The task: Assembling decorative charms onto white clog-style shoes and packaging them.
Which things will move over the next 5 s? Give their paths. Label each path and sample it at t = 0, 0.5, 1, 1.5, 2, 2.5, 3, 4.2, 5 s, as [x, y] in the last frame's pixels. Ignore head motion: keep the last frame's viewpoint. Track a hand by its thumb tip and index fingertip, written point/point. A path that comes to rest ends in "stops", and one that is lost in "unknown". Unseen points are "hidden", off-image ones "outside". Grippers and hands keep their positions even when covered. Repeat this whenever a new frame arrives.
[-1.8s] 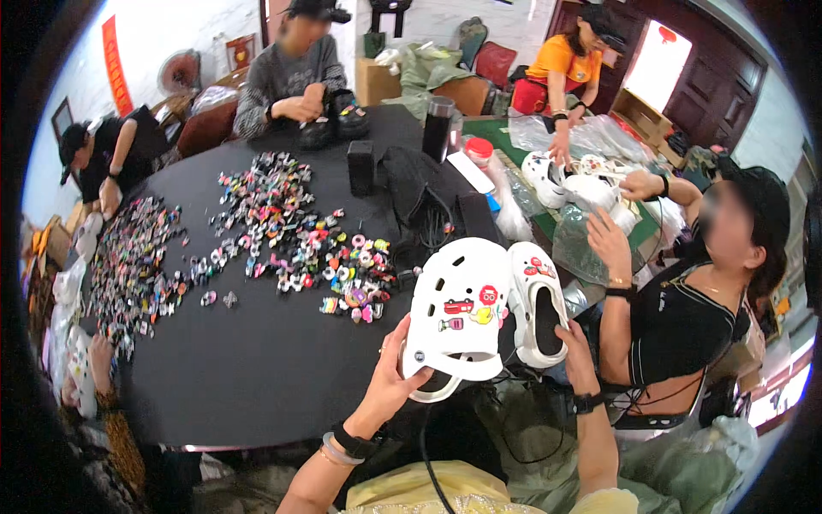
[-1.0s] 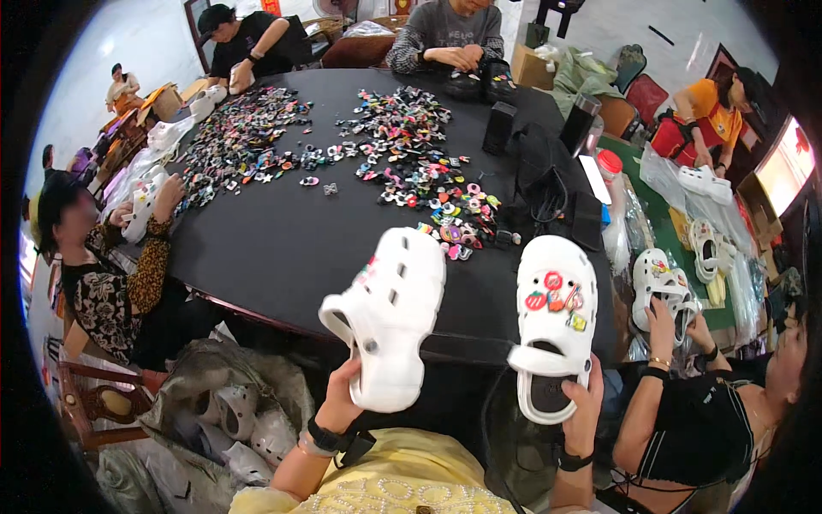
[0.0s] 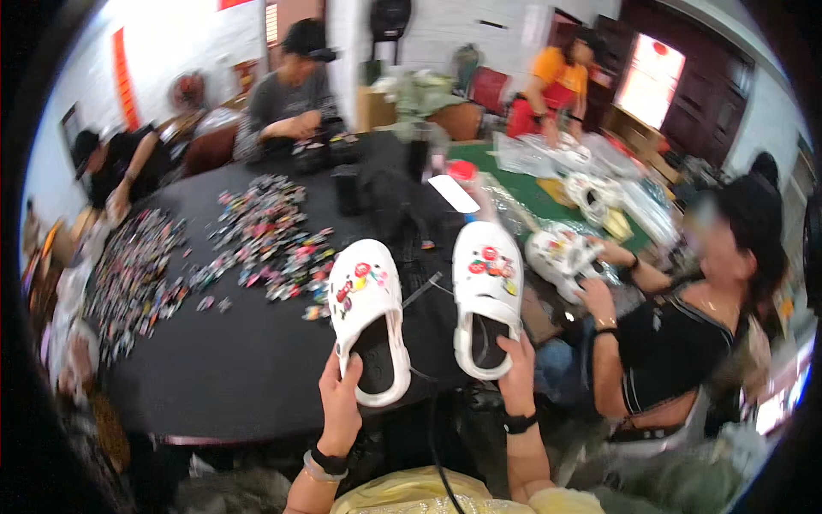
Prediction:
white clog with red car charm: [369, 319] [469, 314] [469, 317] [470, 318] [472, 314] [525, 320] [568, 275] [502, 198] [490, 184]
white clog with red and yellow charms: [488, 298] [530, 309] [522, 314] [519, 306] [522, 308] [571, 311] [606, 271] [515, 226] [508, 211]
left hand: [357, 359]/[356, 340] [466, 339]/[446, 321] [451, 381]/[439, 340] [349, 391]/[350, 375] [272, 396]/[267, 386] [269, 398]/[267, 390] [269, 392]/[266, 384] [258, 401]/[255, 395] [236, 426]/[231, 417]
right hand: [503, 343]/[505, 322] [537, 344]/[543, 326] [540, 341]/[536, 338] [517, 341]/[533, 325] [498, 326]/[516, 330] [549, 324]/[557, 302] [581, 270]/[588, 257] [519, 210]/[517, 213] [343, 296]/[322, 298]

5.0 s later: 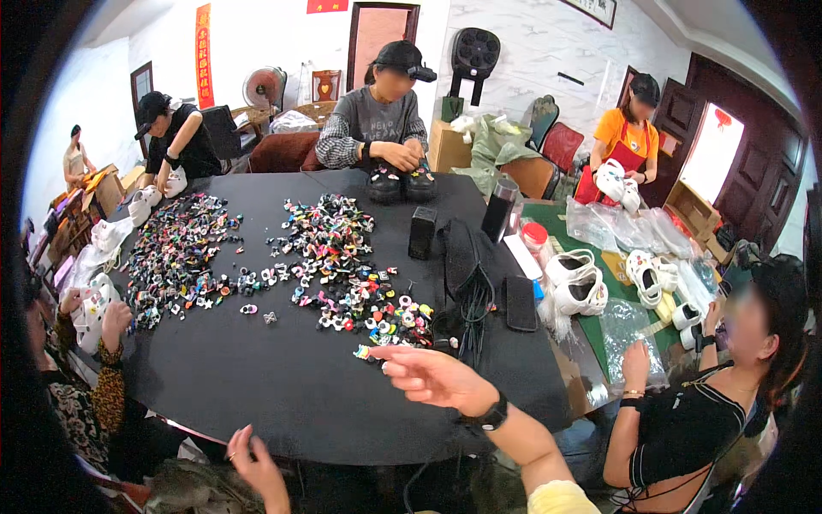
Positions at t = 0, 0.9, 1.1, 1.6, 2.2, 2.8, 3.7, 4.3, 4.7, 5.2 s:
white clog with strawberry and donut charms: hidden hidden hidden outside outside [157, 422] [278, 314] stops
white clog with teal and pink charms: hidden hidden hidden outside outside [235, 508] [253, 369] stops
clear plastic bag with printed label: hidden hidden outside outside outside [181, 460] [275, 345] stops
left hand: [251, 441]/[247, 431] [274, 498]/[261, 494] [274, 510]/[261, 507] outside outside outside/[183, 512] [288, 499]/[283, 508] [373, 508]/[379, 504] [400, 490]/[401, 484] [374, 500]/[374, 492]
right hand: [402, 352]/[378, 347] [444, 323]/[434, 308] [415, 320]/[404, 309] [404, 331]/[393, 328] [398, 342]/[387, 339] [382, 356]/[370, 356] [377, 357]/[365, 357] [378, 355]/[368, 359] stops

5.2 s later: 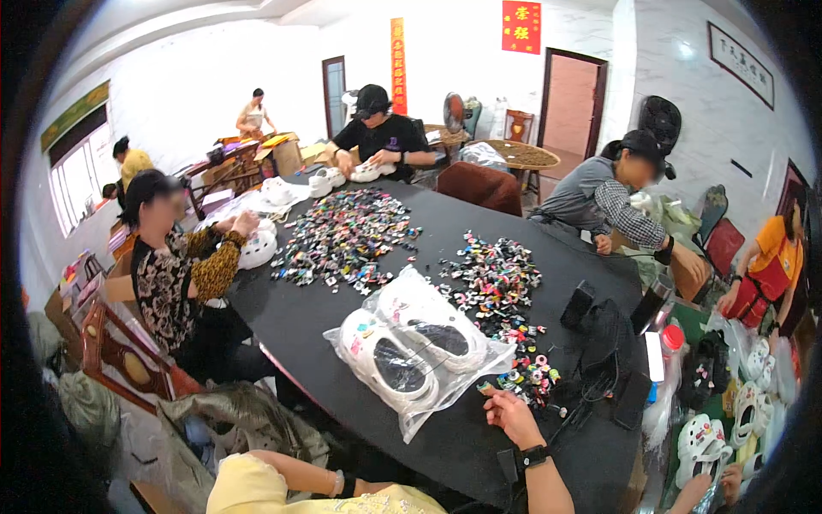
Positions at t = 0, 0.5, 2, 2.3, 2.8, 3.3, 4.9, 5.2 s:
clear plastic bag with printed label: [415, 350] [415, 350] [415, 350] [415, 350] [415, 350] [404, 353] [428, 389] [421, 388]
left hand: [401, 506]/[406, 501] outside/[468, 513] [390, 468]/[392, 467] [368, 475]/[370, 474] [440, 413]/[428, 386] [398, 373]/[389, 369] [377, 422]/[374, 418] [336, 366]/[327, 354]
right hand: [497, 396]/[488, 395] [495, 396]/[486, 395] [477, 392]/[465, 389] [479, 394]/[468, 391] [494, 396]/[484, 395] [493, 395]/[483, 393] [529, 373]/[522, 373] [526, 408]/[534, 399]

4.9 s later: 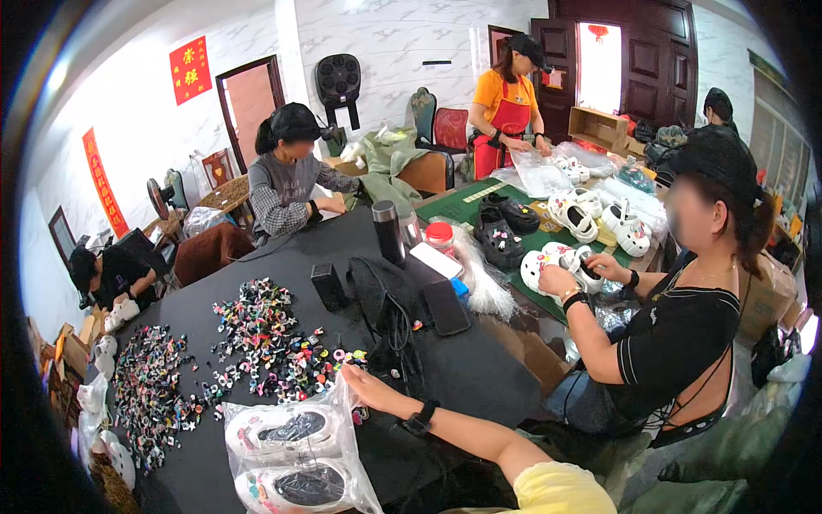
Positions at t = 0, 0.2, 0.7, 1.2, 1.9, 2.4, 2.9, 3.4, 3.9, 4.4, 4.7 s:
white clog with strawberry and donut charms: [285, 430] [285, 430] [285, 430] [285, 430] [284, 449] [304, 448] [339, 441] [371, 409] [298, 430] [310, 433] [310, 433]
white clog with teal and pink charms: [295, 487] [295, 487] [295, 487] [295, 487] [309, 509] outside [366, 511] [381, 460] [304, 489] stops
clear plastic bag with printed label: [298, 452] [300, 453] [312, 451] [337, 457] [345, 448] [353, 465] [315, 507] [271, 501] outside [135, 408] [252, 326]
left hand: [291, 511]/[289, 510] [235, 499]/[223, 497] [250, 505]/[255, 506] outside/[279, 513] [281, 513]/outside outside outside outside unknown
right hand: [341, 373]/[339, 375] [365, 400]/[365, 386] [340, 497]/[299, 442] [385, 470]/[352, 455] [354, 472]/[335, 469] [387, 481]/[353, 475] [418, 474]/[393, 472] [410, 425]/[395, 412] [315, 467]/[299, 443] [303, 460]/[276, 424] [360, 356]/[348, 346]

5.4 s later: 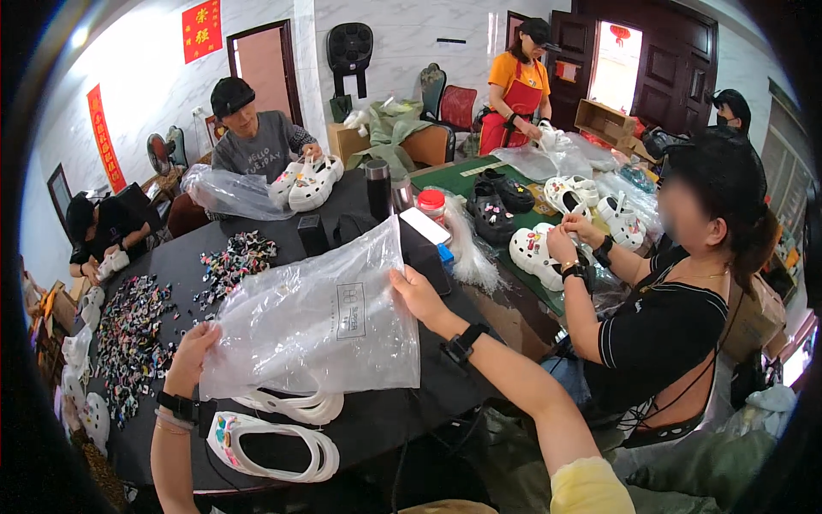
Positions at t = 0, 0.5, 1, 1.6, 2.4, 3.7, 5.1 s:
clear plastic bag with printed label: [316, 321] [251, 267] [270, 292] [273, 296] [276, 187] [296, 127] hidden
black rectangular power bank: [312, 235] [321, 235] [328, 234] [334, 232] [398, 190] [328, 227] [323, 227]
left hand: [219, 322]/[225, 329] [160, 310]/[166, 312] [204, 307]/[210, 305] [217, 320]/[214, 311] [203, 139]/[212, 147] [222, 287]/[228, 299] [213, 445]/[214, 425]
right hand: [396, 268]/[387, 273] [319, 211]/[323, 212] [322, 251]/[336, 227] [324, 249]/[339, 232] [394, 193]/[410, 187] [323, 236]/[343, 221] [330, 437]/[324, 421]

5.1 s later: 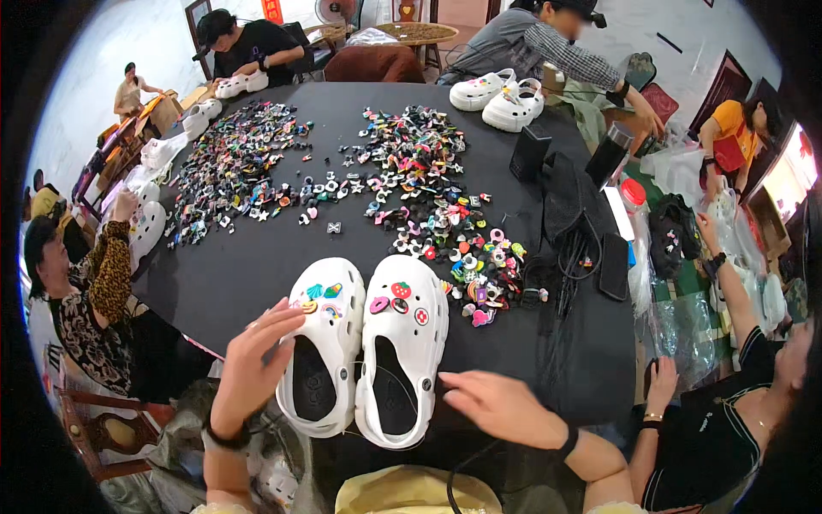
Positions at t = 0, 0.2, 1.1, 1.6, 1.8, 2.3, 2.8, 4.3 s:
white clog with strawberry and donut charms: [402, 347] [402, 347] [359, 362] [353, 368] [348, 367] [345, 363] [347, 355] [403, 358]
white clog with teal and pink charms: [320, 344] [320, 344] [325, 290] [325, 280] stops
left hand: [286, 345]/[304, 324] [348, 413]/[327, 378] [299, 362]/[301, 318] [337, 380]/[322, 364] [349, 353]/[344, 351] [344, 352]/[346, 348] [351, 370]/[336, 333] [395, 390]/[396, 367]
right hand: [450, 400]/[446, 373] [494, 334]/[491, 325] [519, 272]/[508, 269] [530, 269]/[521, 270] [526, 270]/[519, 274] [528, 269]/[527, 262] [533, 259]/[520, 269] [545, 260]/[535, 254]

